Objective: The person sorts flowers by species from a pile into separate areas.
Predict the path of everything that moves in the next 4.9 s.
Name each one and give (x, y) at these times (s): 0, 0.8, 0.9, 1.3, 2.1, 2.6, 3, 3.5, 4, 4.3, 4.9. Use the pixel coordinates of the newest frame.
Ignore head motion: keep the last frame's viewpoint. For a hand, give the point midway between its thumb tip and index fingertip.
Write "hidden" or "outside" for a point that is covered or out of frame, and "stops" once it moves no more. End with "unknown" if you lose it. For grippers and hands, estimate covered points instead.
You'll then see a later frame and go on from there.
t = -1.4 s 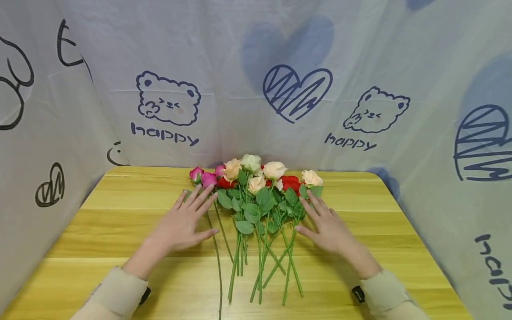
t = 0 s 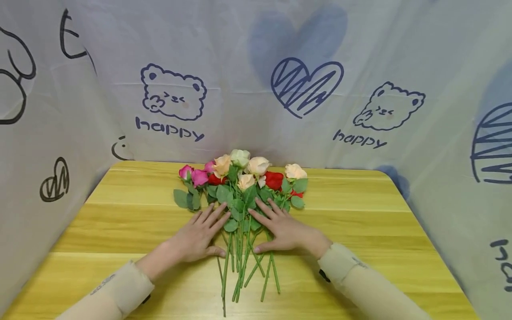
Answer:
bunch of mixed roses: (239, 201) (202, 200) (196, 200) (176, 199) (140, 197) stops
peach rose with leaves: (285, 204) (247, 202) (242, 202) (222, 199) (187, 198) (189, 198) (189, 199) (189, 199) (189, 199) (189, 200) (193, 200)
pale pink rose with bare stem: (253, 185) (215, 186) (210, 186) (191, 183) (156, 182) (159, 181) stops
large leafy red rose: (262, 204) (225, 202) (221, 201) (202, 200) (168, 197) stops
left hand: (229, 228) (193, 226) (190, 226) (168, 224) (132, 225) (130, 220) (137, 207) (158, 192) (180, 197) (184, 210) (187, 215)
right hand: (250, 225) (212, 226) unknown

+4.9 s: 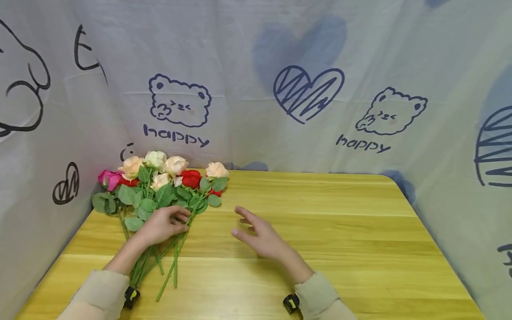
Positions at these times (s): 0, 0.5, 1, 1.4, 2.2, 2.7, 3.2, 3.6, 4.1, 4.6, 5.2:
peach rose with leaves: (198, 204) (202, 181) (212, 166) (219, 169) (242, 169) (295, 172) (357, 184) (392, 200) (400, 212) stops
left hand: (192, 218) (198, 200) (215, 180) (225, 182) (240, 186) (216, 198) (194, 213) (195, 218) (194, 221) stops
right hand: (234, 214) (224, 214) (222, 210) (230, 209) (251, 209) (296, 211) (355, 223) (389, 234) (400, 238) (405, 240) (404, 240)

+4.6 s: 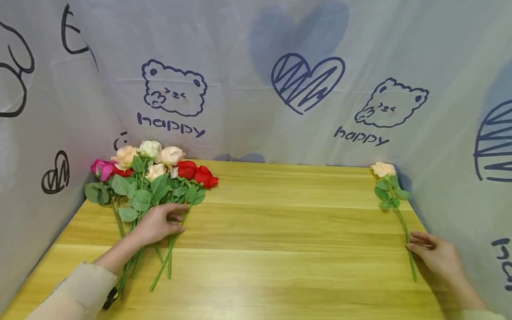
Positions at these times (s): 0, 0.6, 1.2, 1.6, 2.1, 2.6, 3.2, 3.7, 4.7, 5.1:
red rose with few leaves: (185, 216) (189, 211) (191, 208) (191, 204) (200, 180) (222, 172) (251, 174) (259, 180) (293, 172) (311, 184)
left hand: (190, 215) (190, 216) (191, 218) (191, 212) (201, 191) (225, 183) (252, 184) (261, 186) (227, 184) (189, 191)
right hand: (400, 233) (400, 234) (399, 233) (399, 228) (363, 207) (315, 201) (266, 214) (261, 217) (293, 208) (312, 214)

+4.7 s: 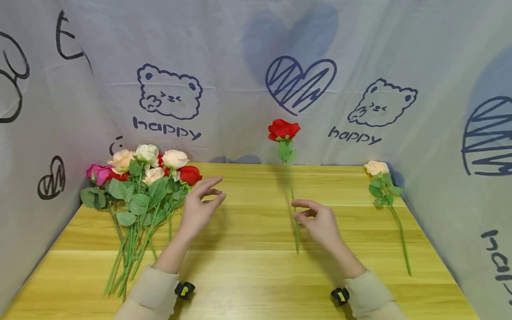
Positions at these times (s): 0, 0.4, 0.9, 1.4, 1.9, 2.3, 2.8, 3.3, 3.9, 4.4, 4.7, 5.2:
red rose with few leaves: (289, 172) (306, 183) (313, 197) (313, 196) (306, 197) stops
pale pink rose with bare stem: (168, 181) (168, 181) (168, 181) (168, 181) (166, 184) (167, 185) (163, 181) (185, 164) (234, 163) (248, 167) (250, 169) (253, 166)
left hand: (224, 185) (186, 192) (163, 208) (162, 212) (162, 212) (163, 211) (167, 201) (192, 184) (238, 180) (253, 186) (254, 187) (257, 185)
right hand: (290, 207) (308, 212) (311, 220) (311, 221) (308, 222) (307, 222) (309, 211) (291, 201) (255, 213) (252, 218) (253, 218) (257, 216)

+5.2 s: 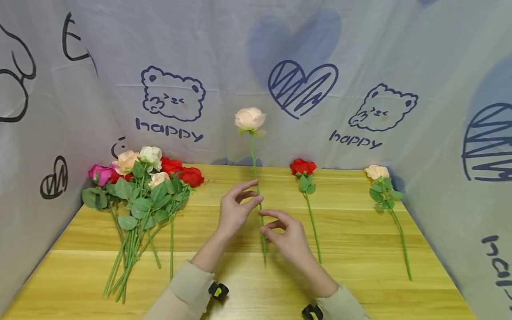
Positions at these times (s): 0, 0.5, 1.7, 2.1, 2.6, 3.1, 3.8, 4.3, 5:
pale pink rose with bare stem: (255, 168) (276, 165) (369, 185) (381, 196) (383, 197) (382, 199) (379, 200) stops
large leafy red rose: (172, 204) (172, 204) (172, 204) (172, 204) (173, 204) (179, 204) (180, 191) (182, 178) (224, 174)
left hand: (259, 187) (239, 188) (173, 208) (169, 216) (169, 220) (171, 218) (175, 205) (182, 190) (225, 186)
right hand: (259, 218) (276, 216) (362, 223) (380, 227) (382, 228) (380, 229) (378, 229) (370, 216) (300, 212)

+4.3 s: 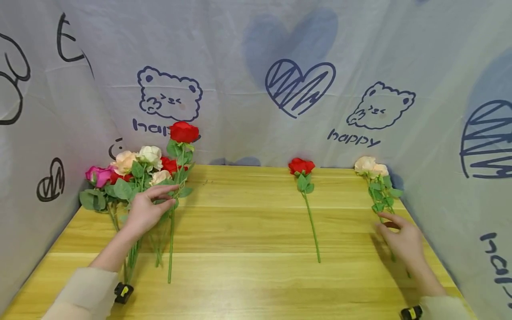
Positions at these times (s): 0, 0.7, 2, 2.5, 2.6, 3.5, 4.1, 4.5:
large leafy red rose: (179, 180) (221, 174) (257, 177) (275, 169) (282, 170) (304, 188) (301, 191) (301, 192)
left hand: (180, 191) (223, 186) (258, 186) (248, 187) (242, 188) (184, 208) (182, 218) (180, 219)
right hand: (368, 214) (298, 212) (259, 220) (274, 212) (279, 212) (306, 222) (303, 225) (302, 226)

